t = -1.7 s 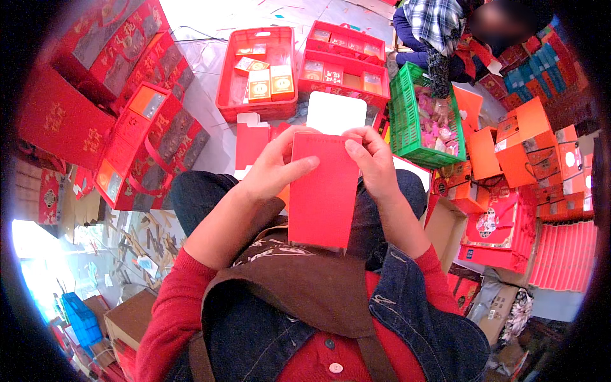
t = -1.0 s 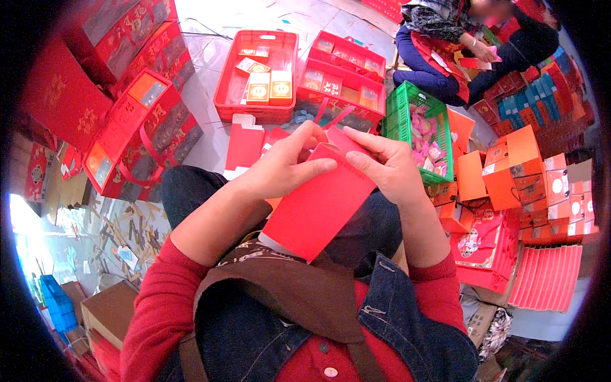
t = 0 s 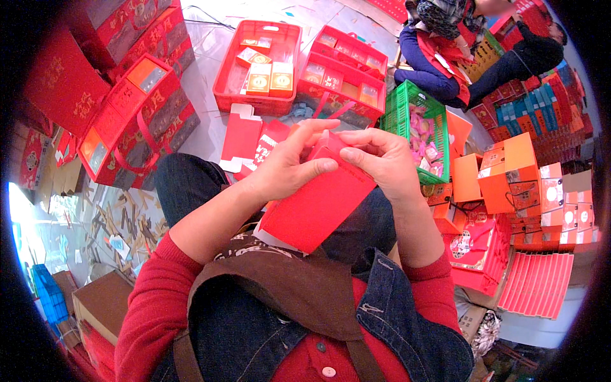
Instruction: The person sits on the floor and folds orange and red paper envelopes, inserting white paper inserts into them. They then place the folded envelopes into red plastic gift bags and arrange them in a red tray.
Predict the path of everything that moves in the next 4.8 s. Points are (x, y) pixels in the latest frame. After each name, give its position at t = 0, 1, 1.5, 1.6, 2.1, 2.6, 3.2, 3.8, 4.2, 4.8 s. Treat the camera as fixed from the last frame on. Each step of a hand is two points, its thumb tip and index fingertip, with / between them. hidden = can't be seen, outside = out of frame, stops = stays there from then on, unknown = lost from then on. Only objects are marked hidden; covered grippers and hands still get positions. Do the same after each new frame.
red paper box with gold lettering: (315, 199) (314, 204) (315, 194) (313, 196) (308, 194) (326, 177) (349, 204) (346, 221) (346, 223) (346, 227)
left hand: (333, 163)/(336, 123) (328, 153)/(331, 137) (315, 142)/(321, 131) (317, 144)/(323, 130) (318, 147)/(322, 123) (336, 208)/(303, 132) (342, 231)/(347, 161) (346, 242)/(353, 183) (347, 243)/(358, 189) (346, 245)/(362, 192)
right hand: (346, 154)/(343, 138) (344, 161)/(340, 143) (363, 161)/(358, 138) (364, 162)/(357, 140) (345, 166)/(346, 141) (342, 161)/(343, 127) (372, 194)/(370, 168) (368, 200)/(369, 181) (369, 205)/(369, 187) (370, 216)/(373, 196)

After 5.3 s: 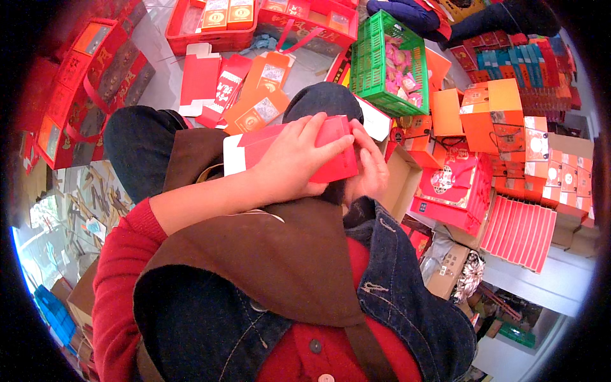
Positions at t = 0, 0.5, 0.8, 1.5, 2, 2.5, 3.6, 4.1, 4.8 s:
red paper box with gold lettering: (291, 153) (297, 150) (296, 150) (304, 146) (356, 92) (336, 116) (222, 86) (259, 99) (238, 134)
white wrapped packet: hidden hidden hidden hidden hidden hidden hidden (399, 113) (319, 78)
left hand: (320, 179)/(352, 134) (326, 177)/(333, 112) (326, 176)/(334, 116) (330, 172)/(331, 111) (339, 159)/(344, 98) (326, 136)/(321, 107) (222, 137)/(208, 112) (199, 83)/(214, 78) (178, 118)/(191, 117)
right hand: (357, 147)/(354, 130) (341, 154)/(355, 124) (339, 157)/(353, 112) (349, 162)/(353, 143) (376, 130)/(398, 111) (309, 165)/(332, 130) (298, 160)/(299, 163) (402, 127)/(417, 105) (347, 99)/(326, 78)

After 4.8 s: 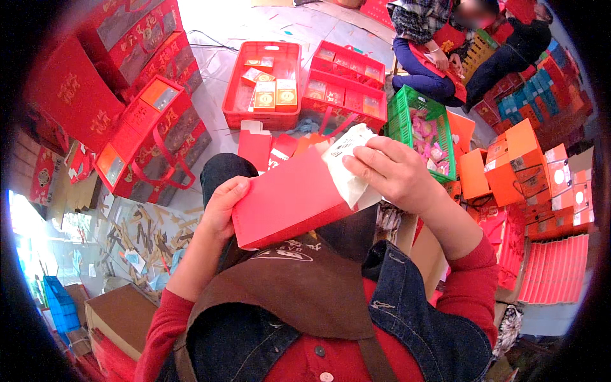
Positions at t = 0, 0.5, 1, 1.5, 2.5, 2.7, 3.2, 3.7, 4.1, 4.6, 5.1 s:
red paper box with gold lettering: (291, 201) (288, 200) (296, 203) (298, 172) (310, 207) (310, 206) (312, 205) (311, 208) (313, 210) (312, 210) (310, 214)
white wrapped packet: (349, 160) (348, 169) (345, 147) hidden hidden hidden hidden hidden hidden hidden hidden
left hand: (245, 182)/(255, 183) (245, 182)/(258, 182) (252, 186)/(265, 187) (253, 173)/(262, 165) (300, 174)/(303, 162) (301, 174)/(300, 154) (306, 176)/(308, 153) (307, 177)/(314, 167) (306, 181)/(308, 169) (305, 183)/(305, 171) (307, 194)/(305, 183)
right hand: (370, 175)/(354, 160) (372, 193)/(351, 178) (361, 177)/(353, 168) (351, 159)/(324, 135) (338, 160)/(329, 156) (328, 170)/(321, 164) (322, 172)/(320, 161) (331, 175)/(326, 168) (341, 179)/(338, 178) (337, 192)/(336, 176) (336, 198)/(336, 189)

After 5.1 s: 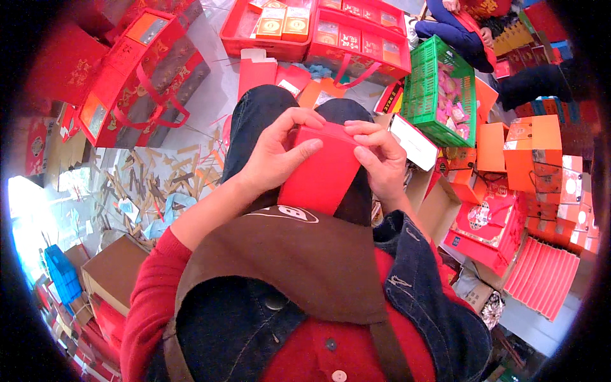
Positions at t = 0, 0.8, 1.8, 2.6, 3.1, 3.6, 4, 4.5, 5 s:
red paper box with gold lettering: (322, 172) (301, 163) (320, 62) (353, 37) (352, 40) (352, 41) (361, 53) (260, 74) (239, 38)
red gift bag with handles: (360, 48) (360, 48) (360, 48) (360, 48) (360, 48) (357, 49) (372, 69) (278, 83) (263, 62)
left hand: (319, 144)/(317, 128) (279, 115)/(284, 112) (309, 75)/(309, 73) (305, 56)/(308, 58) (338, 51)/(336, 41) (332, 61)/(331, 60) (339, 88)/(337, 87) (255, 92)/(253, 92) (284, 69)/(284, 48)
right hand: (355, 151)/(357, 141) (348, 152)/(347, 121) (332, 71)/(334, 66) (360, 40)/(360, 41) (357, 44)/(357, 43) (376, 80)/(375, 68) (410, 98)/(406, 91) (310, 115)/(308, 112) (275, 26)/(271, 8)

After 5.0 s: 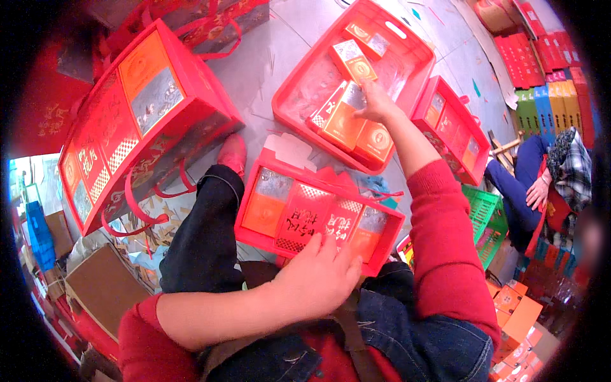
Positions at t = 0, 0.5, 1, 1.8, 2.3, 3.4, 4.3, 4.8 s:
red paper box with gold lettering: (303, 220) (295, 210) (289, 228) (283, 244) (285, 249) (292, 233) stops
red gift bag with handles: (318, 220) (314, 214) (313, 220) (308, 227) (315, 224) (307, 229) (314, 227) (316, 227)
orange and silver box: (347, 117) (347, 119) (319, 145) (260, 215) (260, 223) stops
red paper box with gold lettering: (327, 108) (327, 108) (327, 108) (327, 108) (327, 108) (353, 206) (341, 227) (341, 229)
left hand: (339, 292)/(354, 256) (351, 293)/(362, 268) (345, 289)/(341, 284) (340, 301)/(344, 289) (341, 304)/(341, 291) (337, 313)/(338, 302) stops
right hand: (353, 112)/(360, 80) (356, 108)/(356, 96) (358, 126)/(350, 96) (272, 190)/(266, 164) (268, 196)/(253, 184) (341, 229)/(390, 190) (360, 212)/(357, 210) (363, 209)/(367, 206)

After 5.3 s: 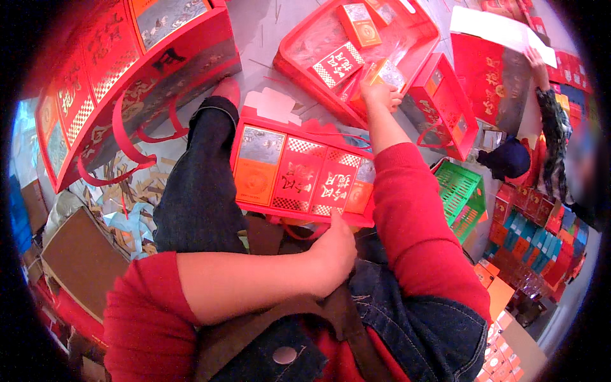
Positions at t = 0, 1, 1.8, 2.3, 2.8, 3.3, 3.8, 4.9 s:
red paper box with gold lettering: (298, 175) (297, 182) (300, 166) (343, 221) hidden hidden hidden hidden
red gift bag with handles: (307, 175) (314, 174) (311, 159) (360, 172) hidden (59, 73) (86, 52) (86, 52)
red gift bag with handles: (441, 107) (441, 107) (441, 107) (441, 107) (441, 107) (441, 107) (441, 107) (464, 147)
orange and silver box: (258, 166) (255, 170) (258, 156) (268, 226) hidden hidden hidden hidden
orange and silver box: (382, 82) (375, 189) (367, 190) (446, 249) hidden hidden hidden hidden
red paper box with gold lettering: (336, 182) (333, 197) (336, 179) (401, 237) hidden hidden hidden hidden
left hand: (336, 258)/(335, 243) (330, 264)/(327, 255) (254, 152)/(238, 127) (264, 240)/(245, 193) unknown
right hand: (361, 81)/(399, 89) (351, 194)/(387, 179) (366, 200)/(365, 195) (443, 232)/(439, 219) unknown

